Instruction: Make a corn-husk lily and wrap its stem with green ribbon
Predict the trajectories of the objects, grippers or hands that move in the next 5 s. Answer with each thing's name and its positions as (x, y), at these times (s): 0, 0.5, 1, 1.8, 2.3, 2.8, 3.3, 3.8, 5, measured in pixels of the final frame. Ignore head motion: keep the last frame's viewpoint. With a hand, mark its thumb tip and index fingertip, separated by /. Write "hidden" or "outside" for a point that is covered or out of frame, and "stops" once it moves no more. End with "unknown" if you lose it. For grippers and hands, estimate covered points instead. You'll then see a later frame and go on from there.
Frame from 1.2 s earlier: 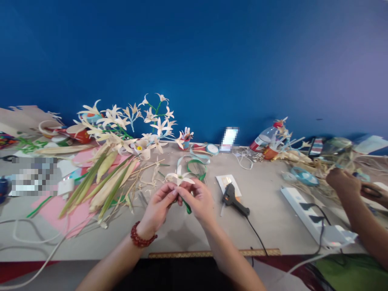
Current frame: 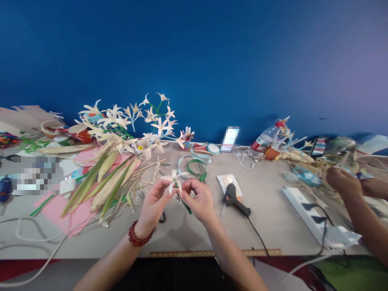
green ribbon: (189, 209) (189, 209) (189, 210) (191, 212) (190, 212) (190, 211) (200, 175) (193, 211) (201, 175)
right hand: (179, 190)/(181, 193) (176, 193)/(178, 195) (175, 196)/(180, 199) (173, 198)/(178, 202) (175, 200)/(183, 202) (175, 200)/(181, 200) (175, 195)/(179, 201) (176, 199)/(180, 201) (176, 199)/(181, 203)

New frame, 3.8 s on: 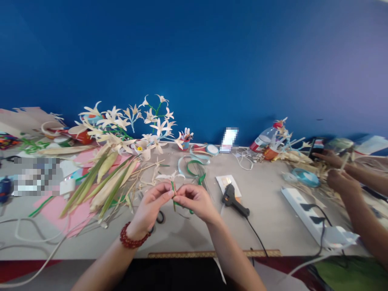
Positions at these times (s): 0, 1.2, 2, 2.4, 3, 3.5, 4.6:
white corn-husk lily: (170, 180) (171, 178) (170, 181) (171, 180) (171, 181) (169, 181) (153, 191)
green ribbon: (191, 211) (199, 175) (200, 175) (200, 175) (199, 175) (199, 175) (203, 181)
right hand: (174, 199)/(179, 201) (174, 199)/(179, 203) (174, 200)/(179, 203) (175, 200)/(180, 204) (177, 202)/(182, 205) (176, 202)/(180, 205) (180, 206)/(178, 208)

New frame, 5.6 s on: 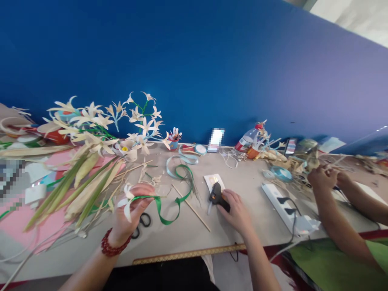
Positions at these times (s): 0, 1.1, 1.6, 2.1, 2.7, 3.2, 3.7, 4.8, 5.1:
white corn-husk lily: (129, 200) (140, 200) (140, 203) (141, 205) (140, 205) (138, 204) hidden (133, 198) (137, 196)
green ribbon: (178, 206) (182, 205) (184, 196) (184, 197) (184, 197) (184, 198) hidden (176, 202) (177, 202)
black hot glue gun: (218, 197) (225, 206) (193, 216) (192, 217) (190, 218) (191, 219) (191, 219) (215, 203) (223, 196)
left hand: (150, 197)/(149, 199) (159, 198)/(160, 199) stops
right hand: (222, 204)/(223, 194) (220, 215)/(213, 217) (192, 227)/(188, 226) (192, 227)/(187, 224) (191, 227)/(187, 225) (192, 228)/(188, 226) (191, 228)/(189, 226) (211, 210)/(211, 205) (225, 202)/(226, 196)

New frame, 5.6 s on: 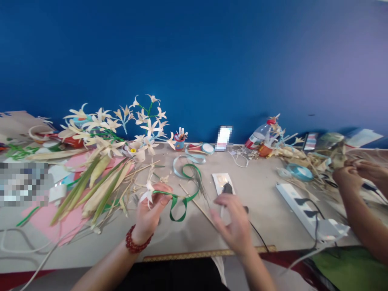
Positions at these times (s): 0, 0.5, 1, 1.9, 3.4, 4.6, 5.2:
white corn-husk lily: (149, 192) (152, 191) (155, 192) (160, 195) (157, 200) (162, 187) (163, 189)
green ribbon: (186, 202) (180, 208) (197, 204) (194, 195) (201, 187) (182, 211) (180, 218)
left hand: (168, 195)/(167, 195) (167, 193)/(168, 193) (170, 195)/(169, 196) (175, 202)/(175, 204) (175, 209)/(176, 210) (176, 196)/(174, 198) (176, 197)/(175, 198)
right hand: (214, 210)/(216, 203) (182, 212)/(181, 215) (188, 202)/(188, 203) (186, 193)/(192, 198) (177, 213)/(177, 211) (185, 197)/(185, 203) (183, 197)/(184, 202)

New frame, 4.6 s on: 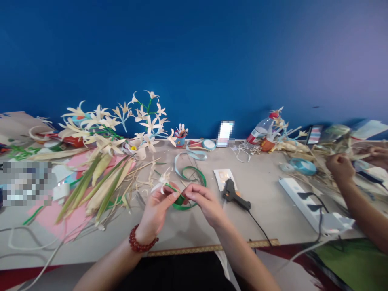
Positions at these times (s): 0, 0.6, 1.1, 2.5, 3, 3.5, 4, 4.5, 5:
white corn-husk lily: (164, 184) (164, 186) (163, 188) (161, 188) (157, 187) (156, 187) (141, 182) (144, 177) (142, 174)
green ribbon: (184, 207) (182, 214) (183, 219) (184, 223) (182, 222) (181, 221) (182, 204) stops
black-handled scissors: (160, 218) (160, 218) (160, 218) (160, 218) (160, 218) (160, 218) (160, 218) (151, 219) (185, 230)
left hand: (177, 192)/(176, 194) (178, 193)/(176, 194) (177, 194)/(175, 193) (175, 194)/(174, 193) (170, 193)/(169, 191) (170, 194)/(169, 192) (157, 186)/(156, 185) (158, 184)/(157, 183) (158, 181)/(155, 181)
right hand: (186, 193)/(187, 200) (185, 194)/(186, 198) (184, 194)/(185, 200) (183, 192)/(184, 201) (182, 191)/(181, 200) (181, 191)/(179, 200) (194, 196)/(190, 199) (153, 223)/(156, 214) (191, 239)/(190, 235)

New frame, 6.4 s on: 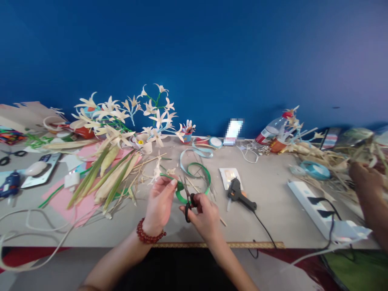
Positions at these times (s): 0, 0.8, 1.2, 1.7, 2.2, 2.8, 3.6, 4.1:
white corn-husk lily: (158, 174) (168, 177) (173, 179) (177, 182) stops
green ribbon: (183, 199) (185, 202) (183, 205) (183, 207) (183, 207) (183, 209) stops
black-handled scissors: (189, 202) (204, 184) (196, 182) stops
left hand: (175, 180)/(172, 181) (183, 186)/(180, 187) (185, 191)/(180, 193) stops
right hand: (183, 205)/(192, 204) (193, 191)/(199, 187) (188, 195)/(193, 190) stops

